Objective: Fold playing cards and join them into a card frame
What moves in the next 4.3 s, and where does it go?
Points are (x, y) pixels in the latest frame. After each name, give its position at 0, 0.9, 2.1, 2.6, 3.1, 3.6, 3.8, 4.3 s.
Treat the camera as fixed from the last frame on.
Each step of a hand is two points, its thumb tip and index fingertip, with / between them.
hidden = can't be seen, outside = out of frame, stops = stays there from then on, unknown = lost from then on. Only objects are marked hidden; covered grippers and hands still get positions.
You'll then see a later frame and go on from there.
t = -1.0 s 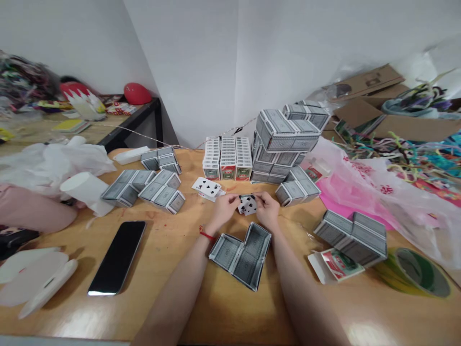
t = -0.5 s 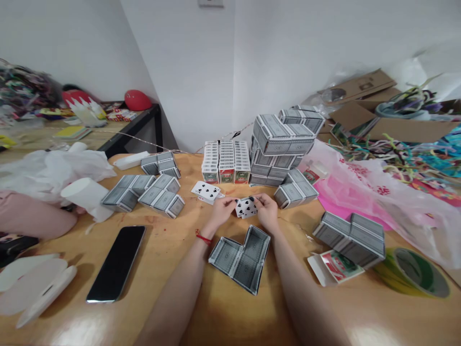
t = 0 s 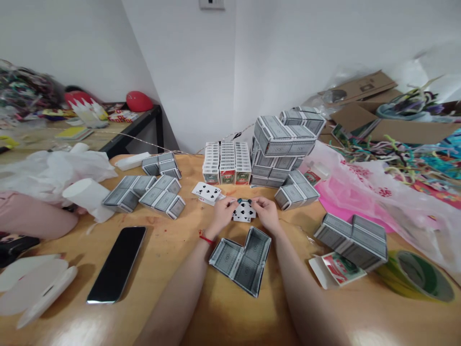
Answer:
pair of black-suit playing cards: (244, 210) (244, 212) (246, 203) stops
left hand: (238, 202)/(240, 204) (241, 204)/(244, 204) (242, 204)/(238, 211) (239, 203)/(235, 212) (242, 205)/(241, 212) stops
right hand: (250, 203)/(249, 203) (249, 203)/(247, 204) (254, 201)/(254, 203) (252, 202)/(248, 199) (253, 201)/(251, 198) (254, 200)/(251, 198) stops

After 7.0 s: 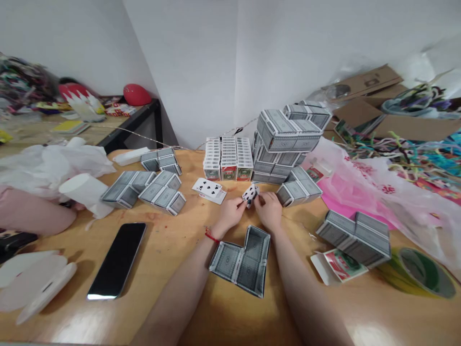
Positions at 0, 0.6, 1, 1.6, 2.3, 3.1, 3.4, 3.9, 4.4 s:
left hand: (246, 203)/(243, 211) (244, 201)/(241, 209) (238, 199)/(240, 201) (241, 201)/(243, 205) (238, 200)/(240, 201) (240, 203)/(243, 205) (241, 202)/(243, 205) (240, 197)/(239, 202) (240, 200)/(236, 205)

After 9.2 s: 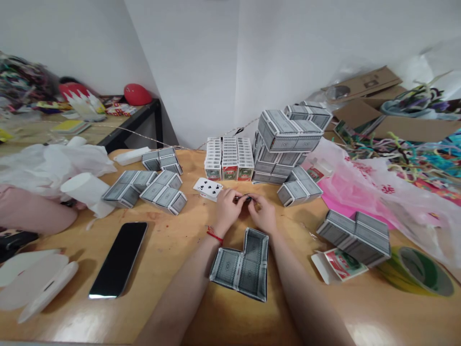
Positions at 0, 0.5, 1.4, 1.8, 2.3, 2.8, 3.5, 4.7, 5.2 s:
left hand: (246, 198)/(242, 199) (244, 198)/(244, 197) (236, 199)/(244, 195) (243, 199)/(245, 200) (243, 200)/(245, 199) (241, 200)/(245, 196) (242, 198)/(245, 196) (236, 192)/(233, 187) (237, 194)/(237, 185)
right hand: (252, 203)/(248, 196) (252, 200)/(251, 197) (260, 200)/(254, 196) (255, 199)/(253, 198) (259, 201)/(254, 197) (261, 203)/(254, 196) (258, 200)/(254, 196) (253, 198)/(252, 188) (253, 199)/(252, 185)

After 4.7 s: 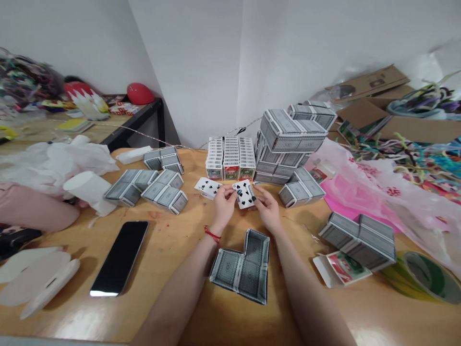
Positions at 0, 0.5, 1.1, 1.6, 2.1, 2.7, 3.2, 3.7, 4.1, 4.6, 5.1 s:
pair of black-suit playing cards: (244, 194) (246, 196) (251, 195) (248, 198) (247, 199) (248, 202) (248, 203) stops
left hand: (237, 192)/(234, 187) (239, 194)/(238, 185) (253, 210)/(245, 183) (241, 197)/(242, 183) (240, 198)/(242, 184) (241, 198)/(243, 189) (240, 198)/(243, 192) (242, 198)/(245, 193) (240, 198)/(245, 195) stops
right hand: (255, 199)/(253, 188) (255, 200)/(254, 186) (258, 197)/(259, 185) (255, 199)/(255, 186) (254, 202)/(255, 184) (255, 198)/(253, 199) (255, 200)/(252, 198) (256, 199)/(253, 195) (255, 200)/(253, 197) stops

